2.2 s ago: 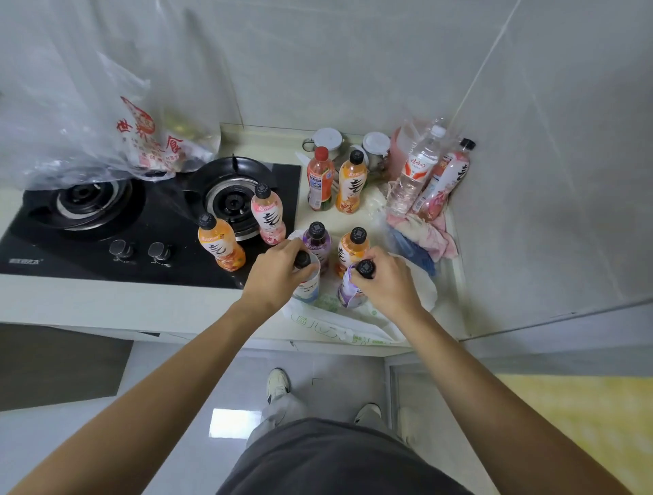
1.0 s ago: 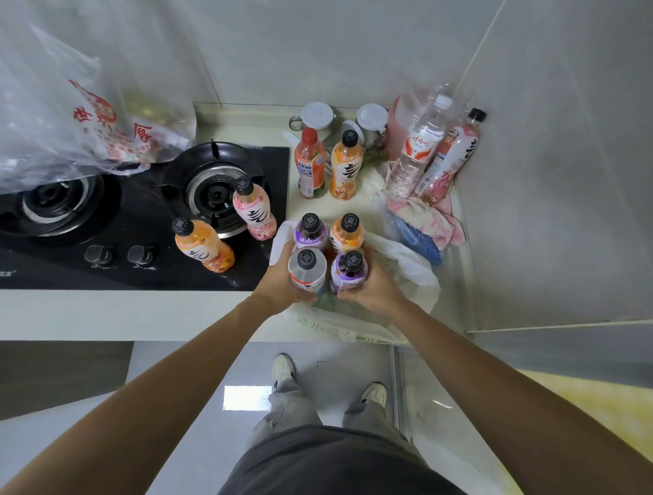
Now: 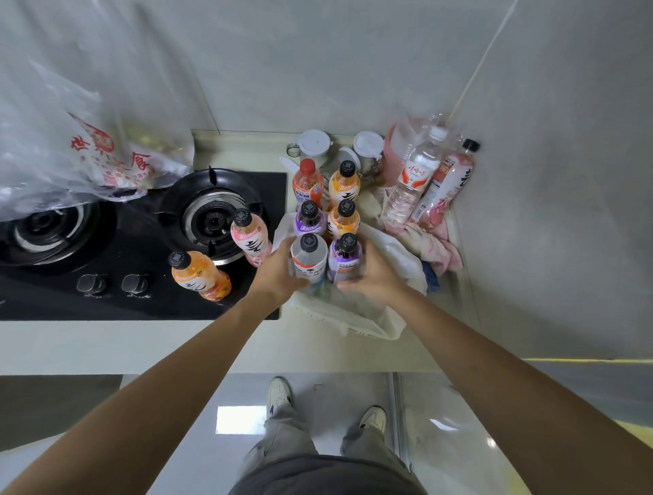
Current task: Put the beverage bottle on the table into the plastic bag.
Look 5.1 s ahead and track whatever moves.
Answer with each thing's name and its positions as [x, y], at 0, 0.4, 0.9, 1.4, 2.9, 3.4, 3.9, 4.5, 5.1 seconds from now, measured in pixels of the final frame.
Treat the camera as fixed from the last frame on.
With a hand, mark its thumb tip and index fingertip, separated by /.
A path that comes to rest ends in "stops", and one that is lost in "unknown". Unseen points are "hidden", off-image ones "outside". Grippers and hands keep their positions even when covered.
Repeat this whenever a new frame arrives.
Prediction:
clear water bottle with white cap: [414, 178] [414, 178] [414, 178] [415, 180] [392, 245] [380, 246] [378, 241] [373, 245] [372, 241]
red-pink drink bottle with black cap: [446, 185] [446, 185] [447, 179] [435, 203] [414, 264] [383, 284] [413, 277] [386, 280] [383, 274]
left hand: [311, 285]/[296, 238] [282, 234]/[289, 221] [405, 159]/[405, 146] [440, 148]/[443, 133] [418, 207]/[402, 196] [398, 228]/[389, 215] [392, 232]/[387, 218] [384, 237]/[380, 224] [380, 230]/[379, 217]
right hand: [333, 288]/[346, 238] [365, 261]/[379, 213] [438, 191]/[453, 164] [454, 160]/[465, 139] [438, 242]/[433, 243] [398, 272]/[397, 272] [432, 261]/[430, 263] [401, 264]/[402, 264] [388, 261]/[390, 263]

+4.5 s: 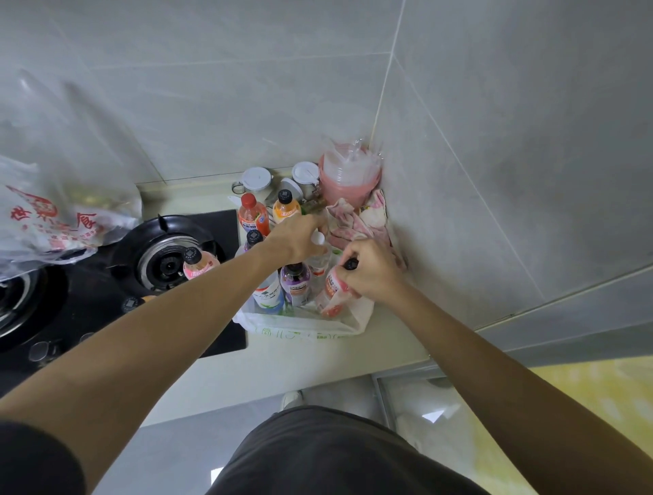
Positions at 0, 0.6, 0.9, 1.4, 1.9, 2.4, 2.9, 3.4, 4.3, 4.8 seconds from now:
white plastic bag with green print: [309, 317] [309, 317] [309, 317] [309, 317] [318, 317] [330, 308] [327, 317] [330, 309] [316, 318] [308, 320]
left hand: [325, 250]/[318, 239] [321, 245]/[317, 233] [321, 244]/[318, 234] [314, 248]/[314, 232] [337, 277]/[327, 260] [339, 278]/[331, 254] [340, 279]/[330, 255] [339, 279]/[330, 258] [293, 327]/[280, 339] [286, 348]/[260, 324]
right hand: [342, 270]/[342, 270] [333, 271]/[334, 272] [324, 273]/[328, 272] [325, 278]/[332, 266] [353, 309]/[354, 285] [389, 266]/[390, 274] [375, 268]/[361, 262] [354, 304]/[359, 258] [346, 331]/[344, 332] [338, 337]/[355, 295]

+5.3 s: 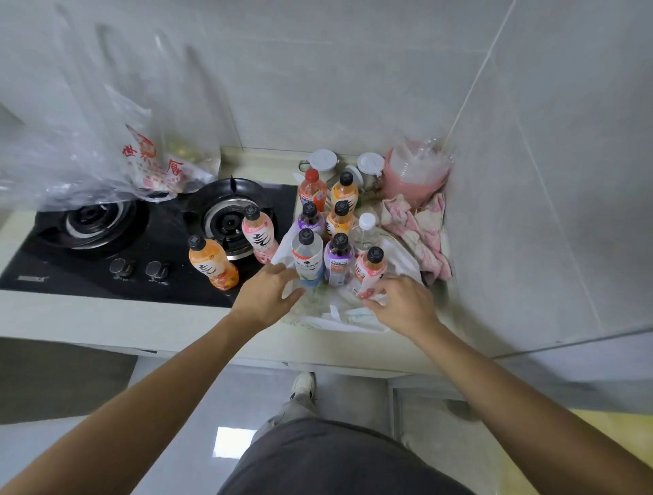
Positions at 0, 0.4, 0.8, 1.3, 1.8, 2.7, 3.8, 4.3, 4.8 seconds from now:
red-orange bottle with red cap: [312, 191] [312, 191] [318, 195] [313, 181] [292, 163] [298, 285] [300, 286] [297, 280] [297, 280]
orange drink bottle with black cap: [344, 192] [344, 192] [341, 195] [344, 181] [357, 164] [329, 289] stops
left hand: [303, 288]/[299, 276] [309, 199]/[300, 196] [323, 177]/[316, 171] [317, 159]/[311, 155] [298, 118]/[287, 110] [302, 272]/[295, 261] [300, 271]/[294, 252] [220, 239]/[206, 230] [208, 239]/[199, 236]
right hand: [362, 298]/[370, 295] [362, 212]/[368, 214] [337, 177]/[348, 167] [344, 155]/[357, 155] [363, 115]/[377, 119] [326, 273]/[343, 271] [320, 262]/[336, 253] [236, 219]/[249, 204] [240, 218]/[251, 214]

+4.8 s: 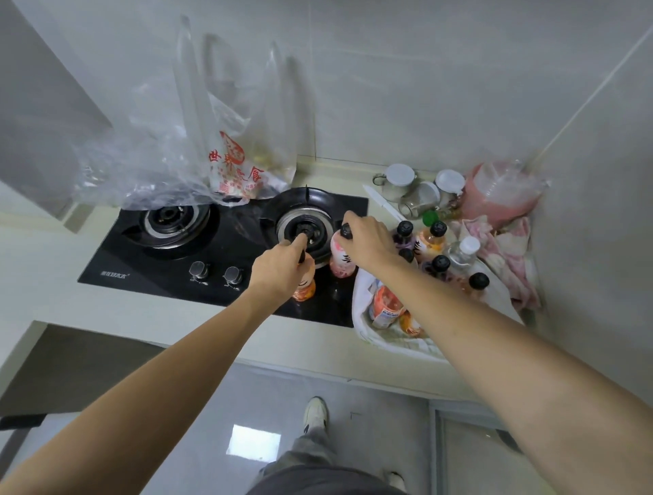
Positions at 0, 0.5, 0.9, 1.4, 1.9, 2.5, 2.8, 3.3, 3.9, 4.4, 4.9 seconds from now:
white plastic bag with green print: [413, 337] [413, 337] [413, 337] [413, 337] [413, 337] [413, 337] [442, 337] [434, 333] [450, 339] [446, 338] [435, 322]
orange drink bottle with black cap: [303, 276] [326, 269] [449, 290] [487, 334] [466, 333] [472, 338] [467, 347] [469, 327] stops
pale pink drink bottle with black cap: [343, 252] [375, 240] [506, 266] [531, 327] [499, 321] [494, 324] [500, 328] [492, 328] [493, 332] [504, 328] [501, 316]
left hand: [309, 253]/[301, 249] [345, 240]/[332, 238] [501, 255]/[472, 247] [521, 310]/[506, 304] [487, 315]/[481, 295] [493, 324]/[487, 301] [493, 332]/[532, 303] [491, 324]/[520, 305] [500, 331]/[510, 310] [507, 336]/[523, 301] [473, 297]/[464, 277]
right hand: [337, 233]/[349, 230] [381, 209]/[396, 209] [540, 237]/[554, 244] [560, 302]/[588, 323] [522, 304]/[535, 305] [515, 320]/[515, 307] [516, 336]/[529, 331] [475, 350]/[478, 362] [529, 360]/[519, 368] [535, 336]/[552, 320] [554, 313]/[543, 306]

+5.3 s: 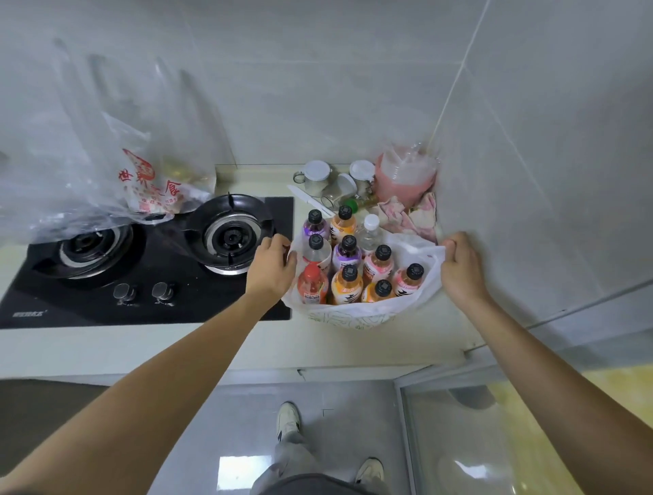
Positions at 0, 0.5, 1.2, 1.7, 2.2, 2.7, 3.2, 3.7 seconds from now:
white plastic bag with green print: [359, 300] [356, 300] [352, 292] [351, 283] [352, 281] [347, 259] [338, 216] [334, 198]
purple bottle with black cap: [347, 252] [347, 252] [347, 252] [347, 252] [347, 252] [347, 252] [342, 216] [331, 200]
orange drink bottle with black cap: [343, 223] [343, 223] [343, 223] [343, 223] [343, 223] [343, 223] [318, 206] [311, 189]
clear water bottle with white cap: [369, 233] [369, 233] [369, 233] [369, 233] [369, 233] [369, 233] [343, 192] [336, 174]
red-pink drink bottle with black cap: [379, 263] [379, 263] [379, 263] [379, 263] [379, 263] [379, 263] [360, 202] hidden
left hand: [293, 252]/[288, 247] [293, 279]/[293, 260] [265, 269]/[272, 260] [277, 222]/[274, 227] [304, 168]/[310, 162] [291, 136]/[306, 120] [291, 92]/[308, 73] [301, 75]/[310, 68]
right hand: [454, 246]/[445, 252] [405, 265]/[412, 253] [414, 227]/[409, 239] [418, 204]/[409, 195] [420, 180]/[408, 196] [407, 122]/[394, 142] [385, 80]/[373, 99] [363, 77]/[352, 96]

